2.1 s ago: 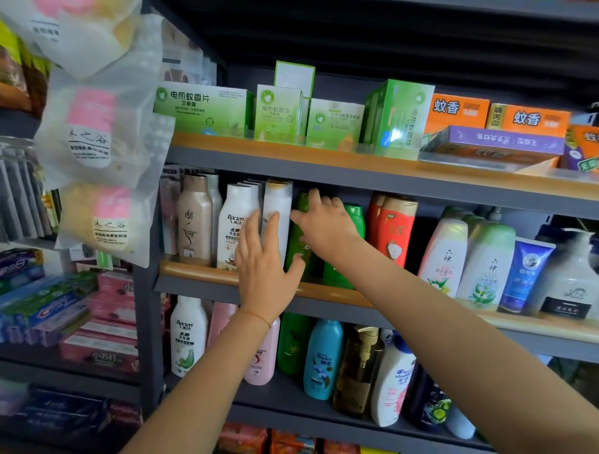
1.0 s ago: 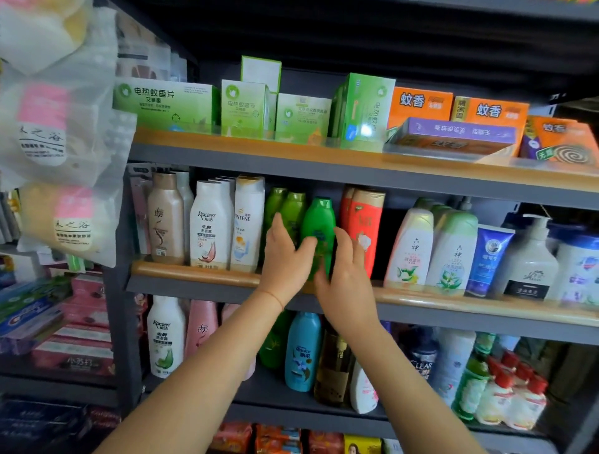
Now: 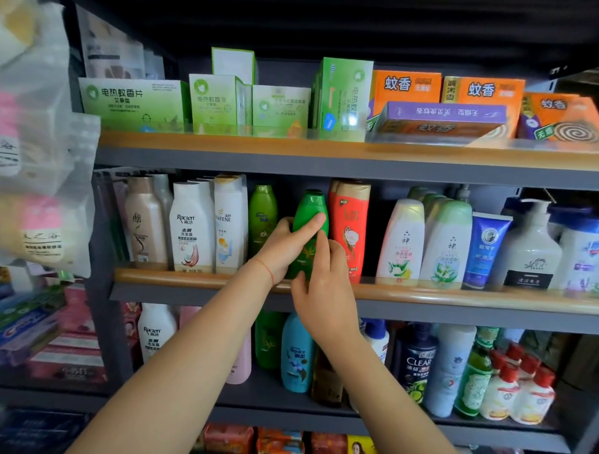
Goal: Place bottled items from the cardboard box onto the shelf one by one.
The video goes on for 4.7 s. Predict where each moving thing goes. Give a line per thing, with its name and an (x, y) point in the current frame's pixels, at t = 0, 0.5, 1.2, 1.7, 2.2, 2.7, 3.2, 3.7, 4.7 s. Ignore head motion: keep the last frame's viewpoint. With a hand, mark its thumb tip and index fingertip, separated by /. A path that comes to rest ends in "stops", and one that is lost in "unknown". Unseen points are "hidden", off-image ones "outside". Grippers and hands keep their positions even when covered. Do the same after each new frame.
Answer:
lime green shampoo bottle: (263, 219) (263, 219) (258, 230) (260, 236) (255, 239) (260, 234) (271, 233) (274, 235) (238, 231)
left hand: (324, 213)/(313, 220) (257, 233)/(228, 200) (243, 244)/(211, 198) (242, 241)/(208, 198) (265, 246)/(255, 214) (284, 232)/(262, 218) (292, 230)/(263, 221) (295, 243)/(264, 235) (220, 240)/(224, 235)
right hand: (305, 272)/(322, 233) (278, 247)/(274, 234) (263, 201)/(255, 180) (253, 226)/(254, 209) (252, 240)/(257, 201) (275, 211)/(276, 195) (318, 259)/(315, 253) (320, 259)/(314, 253) (223, 277)/(230, 241)

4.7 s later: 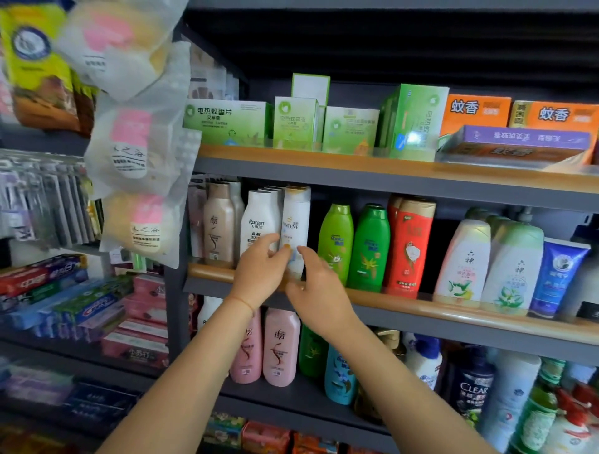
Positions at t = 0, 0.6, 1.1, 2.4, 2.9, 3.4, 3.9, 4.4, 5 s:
left hand: (288, 246)/(290, 241) (288, 247)/(287, 240) (277, 232)/(276, 209) (293, 231)/(299, 229) (302, 209)/(286, 179) (320, 206)/(290, 183) (317, 204)/(291, 186) (317, 201)/(287, 186) (315, 200)/(287, 183)
right hand: (289, 279)/(295, 247) (281, 275)/(286, 263) (301, 221)/(302, 192) (315, 231)/(305, 225) (321, 244)/(316, 222) (335, 232)/(322, 210) (305, 278)/(307, 247) (304, 276)/(304, 251) (312, 278)/(307, 258)

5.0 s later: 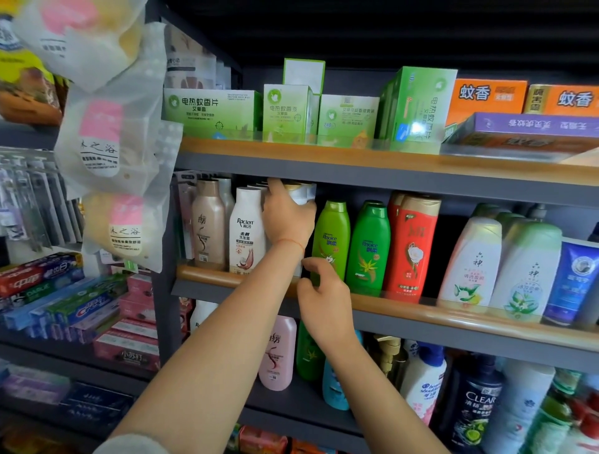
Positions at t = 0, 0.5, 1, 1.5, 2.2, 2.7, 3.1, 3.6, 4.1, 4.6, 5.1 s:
turquoise shampoo bottle: (335, 377) (335, 377) (335, 377) (335, 377) (335, 377) (335, 377) (335, 377) (335, 377) (335, 377) (345, 363) (322, 369)
left hand: (310, 197)/(280, 179) (312, 197)/(285, 177) (317, 197)/(293, 180) (311, 213)/(303, 179) (249, 256)/(229, 228) (248, 258)/(228, 234) (223, 244)/(187, 211) (207, 284)/(202, 264) (312, 373)/(312, 342) (362, 358)/(343, 333) (331, 366)/(317, 336)
right hand: (306, 282)/(301, 260) (307, 281)/(301, 262) (309, 281)/(306, 260) (298, 274)/(307, 256) (255, 232)/(251, 195) (250, 217)/(244, 181) (223, 253)/(217, 230) (251, 309)/(233, 311) (336, 390)/(352, 359) (375, 412)/(370, 370) (341, 416)/(344, 374)

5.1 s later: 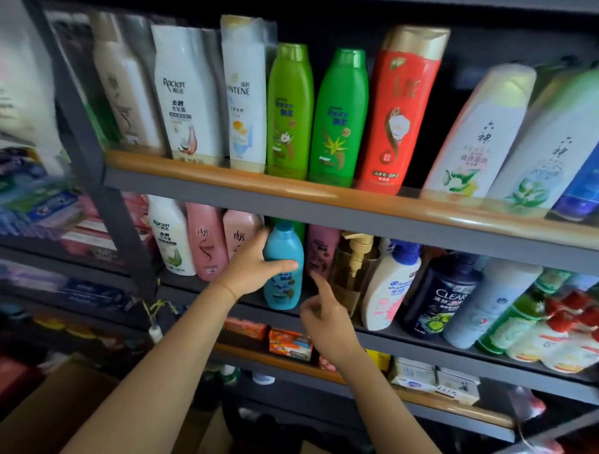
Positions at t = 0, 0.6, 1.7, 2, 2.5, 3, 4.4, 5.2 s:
turquoise shampoo bottle: (283, 266) (270, 264) (256, 263) (255, 261) (256, 263) (258, 262) (271, 254) (277, 253)
purple-pink shampoo bottle: (321, 251) (321, 251) (312, 250) (309, 251) (303, 250) (302, 263) (307, 267) (309, 266)
left hand: (296, 263)/(284, 234) (283, 280)/(270, 255) (280, 284)/(246, 251) (280, 284)/(247, 250) (279, 285)/(246, 249) (283, 284)/(247, 251) (282, 283)/(256, 259) (287, 282)/(261, 266)
right hand: (304, 308)/(311, 271) (278, 293)/(288, 274) (313, 244)/(315, 210) (302, 228)/(318, 217) (306, 240)/(314, 219) (312, 256)/(307, 241) (305, 253)/(309, 229) (312, 256)/(302, 217)

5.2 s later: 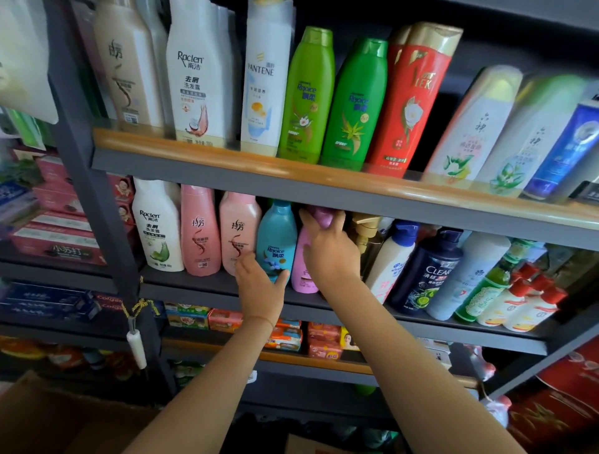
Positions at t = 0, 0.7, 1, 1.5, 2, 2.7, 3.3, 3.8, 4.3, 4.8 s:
amber pump bottle: (360, 248) (360, 248) (360, 248) (352, 260) (355, 261) (352, 254) stops
left hand: (286, 270)/(259, 256) (377, 296)/(368, 283) (386, 309)/(377, 280) (361, 303)/(348, 288) (361, 301)/(340, 283) (289, 286)/(276, 269) (222, 269)/(207, 253) (198, 251)/(185, 228) (197, 239)/(179, 215) (211, 184)/(195, 196)
right hand: (315, 242)/(304, 204) (388, 262)/(412, 236) (383, 254)/(417, 234) (387, 251)/(424, 233) (367, 293)/(361, 290) (308, 305)/(303, 276) (251, 244)/(259, 210) (232, 195)/(232, 212) (228, 194)/(234, 211) (229, 195)/(235, 216)

